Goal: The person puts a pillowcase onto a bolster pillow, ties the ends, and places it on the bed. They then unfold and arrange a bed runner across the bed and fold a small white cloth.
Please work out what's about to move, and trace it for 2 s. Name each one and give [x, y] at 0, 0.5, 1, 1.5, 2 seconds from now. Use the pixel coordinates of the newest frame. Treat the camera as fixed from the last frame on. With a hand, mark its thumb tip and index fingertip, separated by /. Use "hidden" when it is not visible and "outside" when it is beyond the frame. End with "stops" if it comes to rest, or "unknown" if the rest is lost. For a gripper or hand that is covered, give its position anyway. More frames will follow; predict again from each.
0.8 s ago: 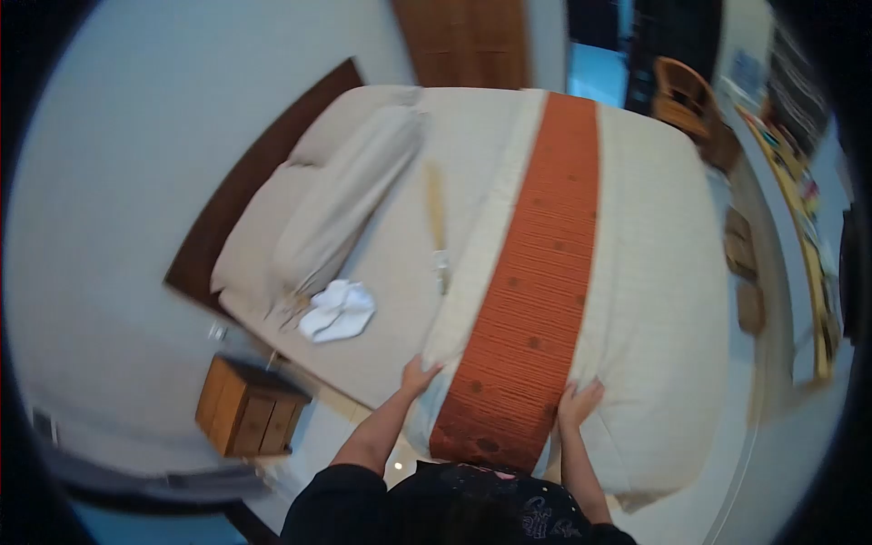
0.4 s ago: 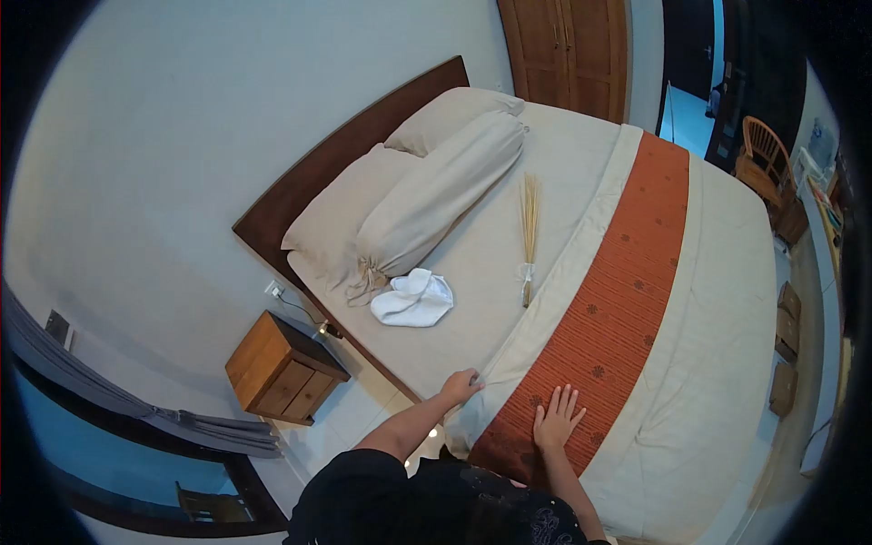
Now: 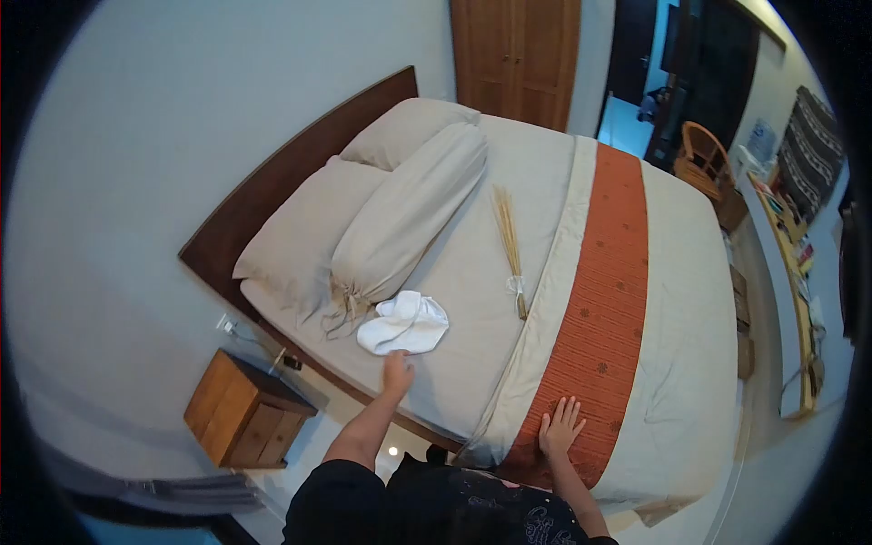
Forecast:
small white cloth: [405, 324] [410, 324] [419, 328] [558, 358] [589, 370]
left hand: [412, 366]/[407, 354] [410, 326]/[389, 298] [415, 328]/[410, 317] [541, 344]/[537, 334] [586, 372]/[581, 358]
right hand: [548, 415]/[567, 400] [515, 453]/[539, 438] [530, 446]/[541, 443] [554, 440]/[551, 441] [597, 392]/[606, 385]

